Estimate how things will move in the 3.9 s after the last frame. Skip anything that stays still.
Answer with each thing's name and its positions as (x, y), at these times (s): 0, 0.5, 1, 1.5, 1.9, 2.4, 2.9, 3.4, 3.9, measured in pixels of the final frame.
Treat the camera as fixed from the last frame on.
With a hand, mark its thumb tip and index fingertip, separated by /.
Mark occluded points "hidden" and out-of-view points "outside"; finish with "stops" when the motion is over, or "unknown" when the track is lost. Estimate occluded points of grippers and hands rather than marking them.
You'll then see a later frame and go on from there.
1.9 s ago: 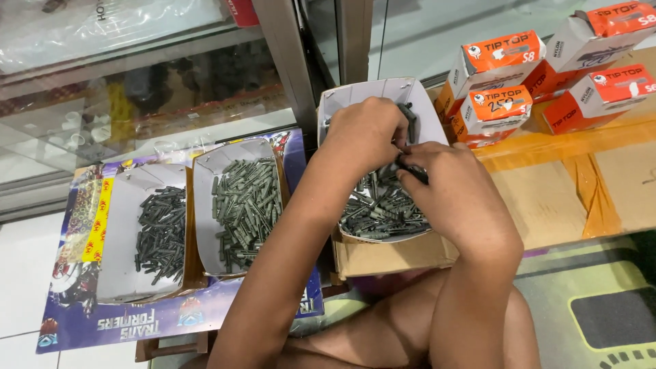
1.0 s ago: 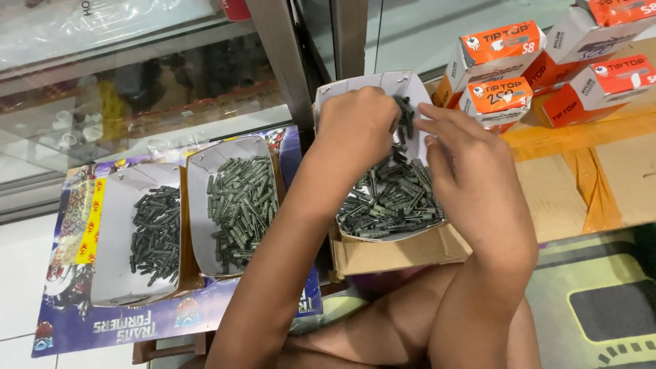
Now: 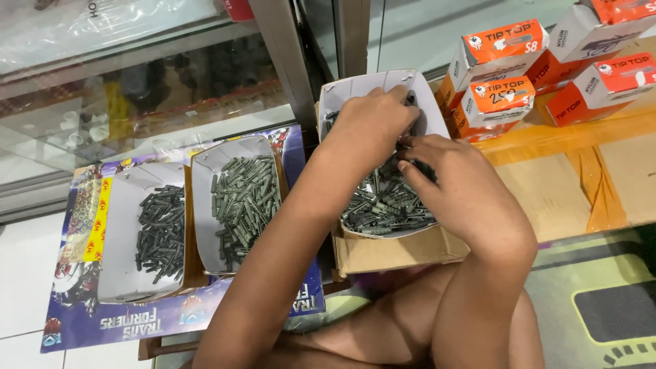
dark gray wall plug: hidden (403, 139) (407, 131) (342, 178) (279, 210) (229, 225) (190, 254) (158, 270) (103, 263)
left hand: (395, 128)/(398, 129) (389, 128)/(392, 134) (391, 135)/(396, 127) (335, 189)/(335, 180) (278, 225)/(275, 213) (225, 242)/(224, 229) (186, 266)/(183, 252) (150, 282)/(155, 261) (95, 278)/(92, 262)
right hand: (407, 170)/(404, 157) (414, 178)/(409, 157) (412, 172)/(413, 142) (412, 165)/(419, 122) (349, 193)/(345, 164) (250, 258)/(237, 223) (214, 275)/(195, 251) (173, 278)/(162, 267) (127, 268)/(117, 263)

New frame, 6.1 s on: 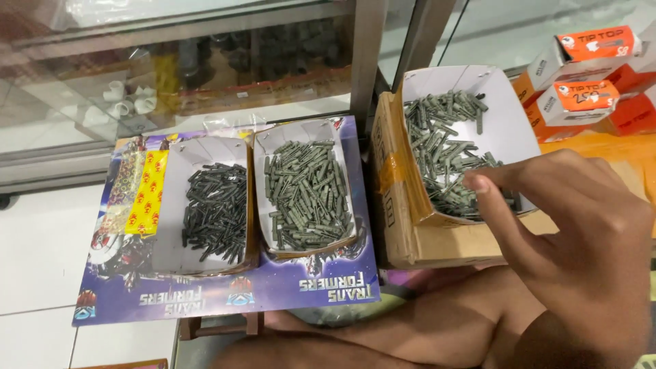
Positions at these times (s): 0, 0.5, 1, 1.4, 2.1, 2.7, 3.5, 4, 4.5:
gray-green wall plug: hidden hidden hidden hidden hidden (502, 122) (440, 180) (418, 181) (334, 215)
right hand: (479, 188)/(483, 177) (535, 148)/(539, 126) (495, 164)/(491, 148) (490, 170)/(489, 159) (491, 175)/(490, 166) (497, 167)/(501, 151) (513, 163)/(514, 151) (436, 213)/(440, 201) (349, 244)/(343, 230)

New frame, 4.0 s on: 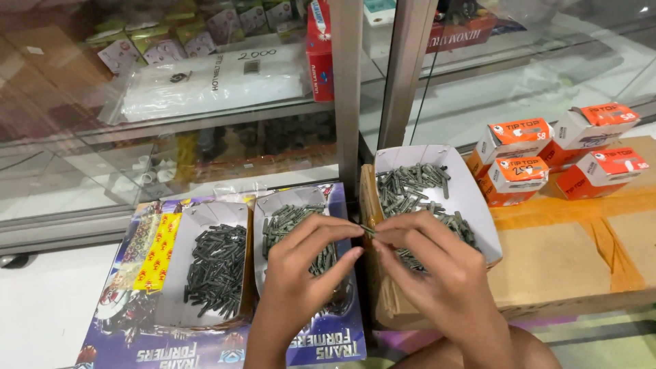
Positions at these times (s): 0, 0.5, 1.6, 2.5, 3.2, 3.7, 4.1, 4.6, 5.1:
gray-green wall plug: (368, 230) (310, 257) hidden hidden hidden hidden hidden hidden hidden
left hand: (359, 257)/(359, 235) (304, 267)/(308, 253) (293, 265)/(298, 255) (349, 239)/(352, 231) (417, 248)/(416, 238) (463, 272)/(429, 253) (450, 236)/(448, 230) (421, 214)/(421, 212) (432, 218)/(430, 213)
right hand: (381, 253)/(382, 243) (321, 281)/(316, 268) (303, 278)/(312, 275) (365, 265)/(368, 259) (478, 213)/(472, 196) (458, 221)/(460, 205) (492, 208)/(488, 196) (471, 220)/(469, 222) (467, 208)/(462, 210)

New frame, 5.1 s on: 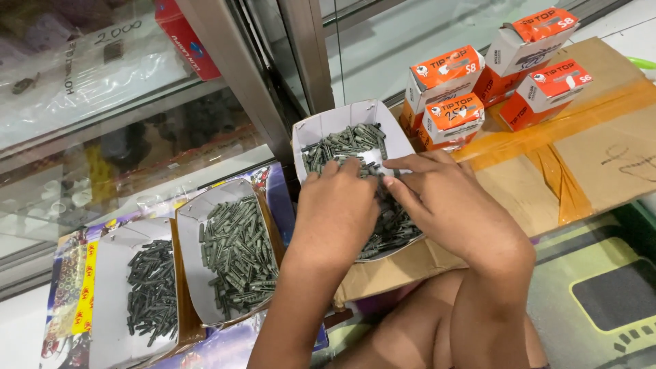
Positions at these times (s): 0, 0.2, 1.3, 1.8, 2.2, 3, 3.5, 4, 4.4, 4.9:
dark gray wall plug: hidden hidden hidden hidden hidden (369, 221) (330, 246) (281, 270) (241, 288) (198, 317)
left hand: (362, 199)/(361, 193) (354, 194)/(356, 187) (378, 183)/(381, 182) (377, 189)/(385, 188) (379, 189)/(385, 187) (362, 237)/(358, 228) (324, 261)/(322, 248) (277, 287)/(270, 277) (241, 303)/(229, 298) (189, 339)/(178, 335)
right hand: (392, 184)/(393, 183) (394, 183)/(389, 179) (420, 160)/(426, 159) (423, 161)/(426, 159) (423, 165)/(426, 161) (377, 231)/(372, 216) (340, 254)/(344, 243) (292, 271)/(284, 259) (259, 287)/(247, 278) (221, 307)/(199, 300)

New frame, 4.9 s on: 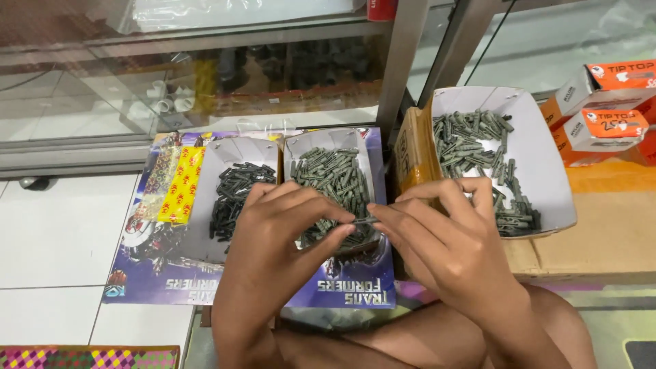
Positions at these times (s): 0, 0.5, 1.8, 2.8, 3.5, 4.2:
dark gray wall plug: (364, 220) (275, 216) hidden hidden hidden hidden
left hand: (352, 236)/(345, 229) (261, 228)/(259, 220) (242, 207)/(241, 197) (398, 187)/(394, 182) (513, 232)/(471, 190) (515, 233)/(472, 189)
right hand: (381, 220)/(371, 205) (294, 220)/(291, 215) (257, 201)/(263, 206) (464, 212)/(463, 206) (482, 193)/(476, 185) (482, 195)/(475, 191)

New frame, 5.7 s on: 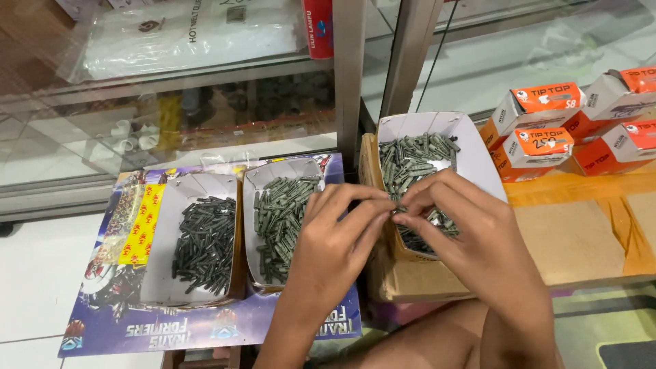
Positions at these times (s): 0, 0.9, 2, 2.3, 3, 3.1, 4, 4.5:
gray-green wall plug: (399, 208) (290, 251) hidden hidden hidden hidden hidden hidden
left hand: (388, 221)/(392, 209) (275, 240)/(286, 226) (293, 233)/(299, 224) (294, 235)/(300, 222) (384, 239)/(403, 211) (401, 238)/(417, 213) (467, 255)/(436, 219) (456, 248)/(432, 208)
right hand: (402, 225)/(411, 215) (304, 275)/(295, 261) (287, 288)/(307, 258) (296, 302)/(313, 270) (471, 183)/(463, 164) (468, 180)/(462, 161) (438, 208)/(433, 199) (449, 215)/(437, 207)

